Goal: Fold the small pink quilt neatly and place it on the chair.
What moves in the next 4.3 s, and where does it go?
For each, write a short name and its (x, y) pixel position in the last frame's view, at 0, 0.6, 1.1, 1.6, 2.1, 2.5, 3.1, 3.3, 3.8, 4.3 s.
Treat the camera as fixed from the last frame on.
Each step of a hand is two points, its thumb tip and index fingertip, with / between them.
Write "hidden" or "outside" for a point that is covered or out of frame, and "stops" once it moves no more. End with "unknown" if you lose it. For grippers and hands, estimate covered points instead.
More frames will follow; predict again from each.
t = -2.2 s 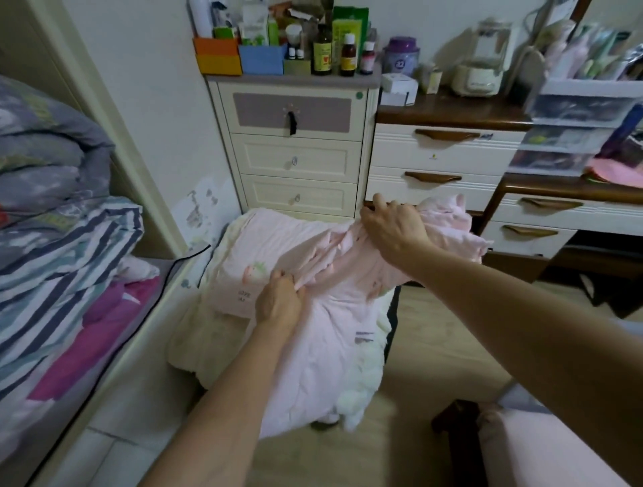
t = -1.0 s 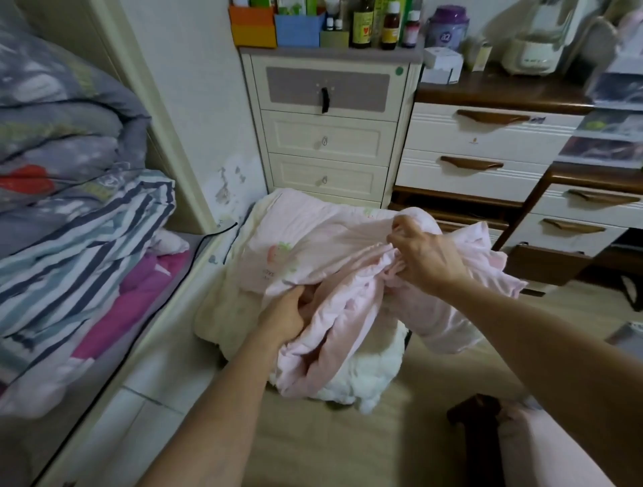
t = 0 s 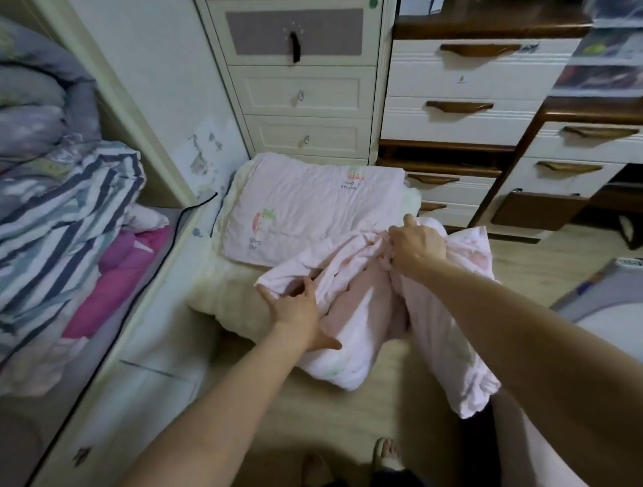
pink strawberry-print quilt: (372, 291) (395, 298) (334, 346) (325, 387) (308, 274) (300, 195) (306, 177) (312, 187) (305, 188) (327, 209)
left hand: (342, 337)/(303, 272) (349, 299)/(342, 293) (231, 330)/(223, 316) (201, 365)/(205, 351) (182, 220)/(198, 216) (211, 141)/(220, 142) (265, 125)/(265, 124) (281, 135)/(281, 136) (341, 166)/(337, 154) (354, 180)/(355, 169)
right hand: (397, 247)/(396, 236) (417, 272)/(406, 244) (421, 293)/(418, 289) (400, 309)/(409, 317) (415, 228)/(413, 226) (376, 153)/(375, 156) (362, 134)/(364, 131) (362, 143)/(363, 142) (347, 170)/(358, 158) (370, 183)/(384, 176)

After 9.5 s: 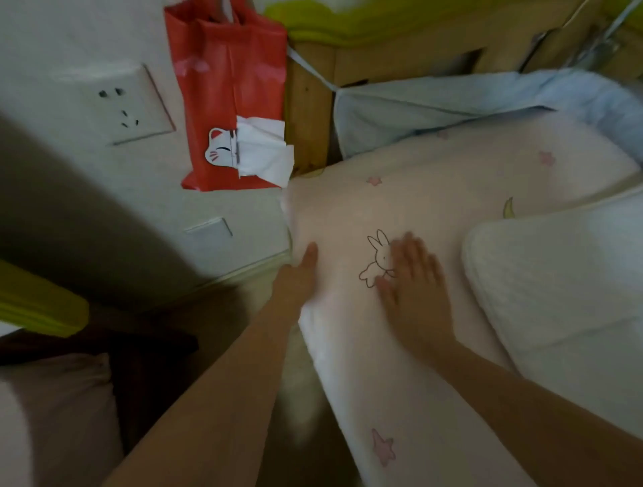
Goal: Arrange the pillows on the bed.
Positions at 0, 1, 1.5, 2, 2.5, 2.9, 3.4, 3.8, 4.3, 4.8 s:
flat white ribbed child's pillow: (573, 311) outside outside hidden outside (575, 189) (546, 198) (540, 167) (574, 149) (528, 156)
left hand: (310, 241)/(296, 264) (523, 245)/(463, 251) (565, 262)/(539, 265) unknown
right hand: (381, 276)/(398, 241) (508, 335)/(566, 282) (602, 349)/(598, 299) unknown

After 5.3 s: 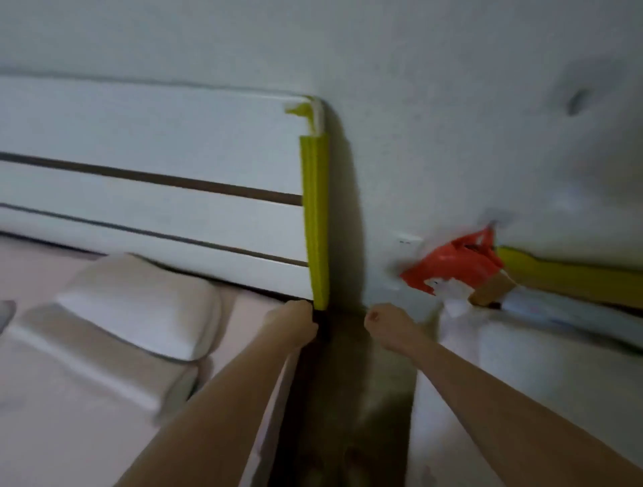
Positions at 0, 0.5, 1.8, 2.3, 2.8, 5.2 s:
beige satin contour pillow: (126, 326) (82, 353) (142, 333) (176, 329) (147, 315) (147, 315)
pale blue-white quilted pillow: (5, 313) (5, 313) (5, 313) (5, 313) outside outside
left hand: (316, 321)/(307, 317) (34, 429)/(13, 446) (81, 355)/(52, 393) (30, 375)/(30, 394) (5, 383)/outside outside
right hand: (369, 317)/(371, 329) (125, 346)/(142, 325) (112, 303)/(116, 276) (80, 327)/(80, 307) outside outside

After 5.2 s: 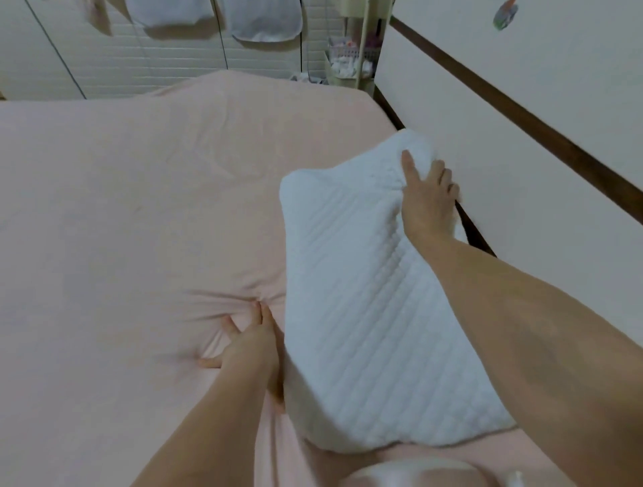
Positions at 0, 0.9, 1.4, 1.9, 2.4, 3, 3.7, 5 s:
beige satin contour pillow: (442, 476) (442, 476) outside outside stops
pale blue-white quilted pillow: (377, 301) (380, 268) (389, 257) stops
left hand: (272, 344)/(260, 297) (370, 380)/(343, 359) outside outside unknown
right hand: (417, 195)/(412, 157) (484, 331)/(498, 290) outside outside unknown

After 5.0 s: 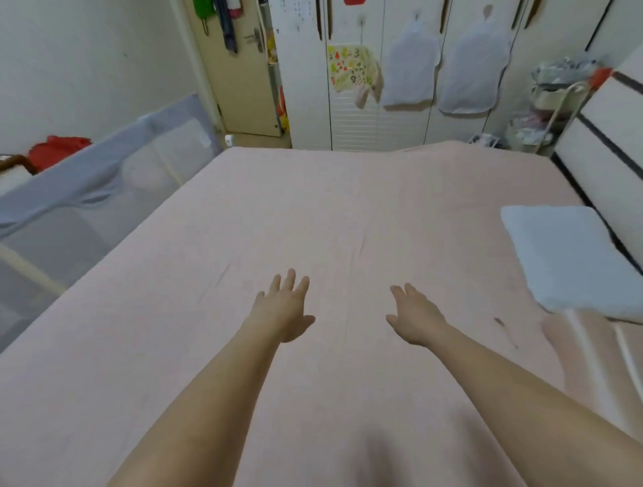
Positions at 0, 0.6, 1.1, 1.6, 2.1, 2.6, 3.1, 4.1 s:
left hand: (312, 312)/(304, 271) (299, 310)/(295, 289) (224, 274)/(223, 261) (144, 269)/(143, 259) (90, 279)/(89, 275) (88, 281)/(88, 276) (69, 300)/(71, 299) (61, 363)/(57, 347)
right hand: (388, 310)/(395, 281) (343, 305)/(359, 291) (246, 270)/(260, 260) (167, 266)/(178, 254) (98, 266)/(102, 259) (110, 256)/(117, 249) (106, 286)/(113, 277) (92, 349)/(113, 330)

